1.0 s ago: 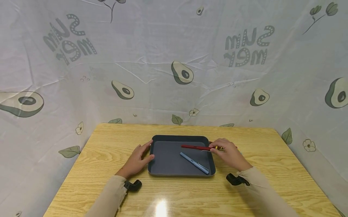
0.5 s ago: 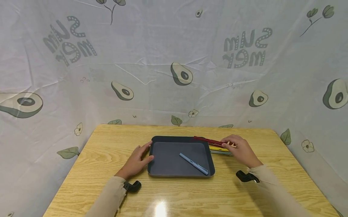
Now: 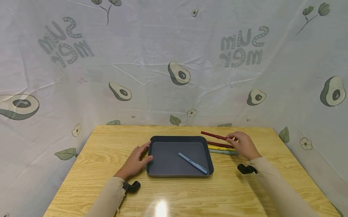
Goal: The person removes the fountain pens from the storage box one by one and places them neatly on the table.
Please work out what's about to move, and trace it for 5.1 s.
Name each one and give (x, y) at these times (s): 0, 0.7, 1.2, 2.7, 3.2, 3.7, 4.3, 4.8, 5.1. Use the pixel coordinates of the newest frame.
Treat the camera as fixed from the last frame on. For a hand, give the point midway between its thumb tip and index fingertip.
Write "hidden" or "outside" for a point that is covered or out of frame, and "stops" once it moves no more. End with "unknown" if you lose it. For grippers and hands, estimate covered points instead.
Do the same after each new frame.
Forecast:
right hand: (229, 140) (228, 140) (229, 142) (226, 142) (218, 150) (209, 160) (204, 171) (205, 172) (203, 167)

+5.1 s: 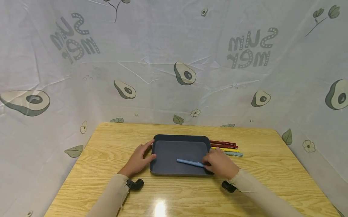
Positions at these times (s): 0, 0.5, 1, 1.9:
light blue fountain pen: (193, 163) (190, 160) (193, 155) (234, 154)
right hand: (207, 167) (203, 162) (206, 155) (249, 157)

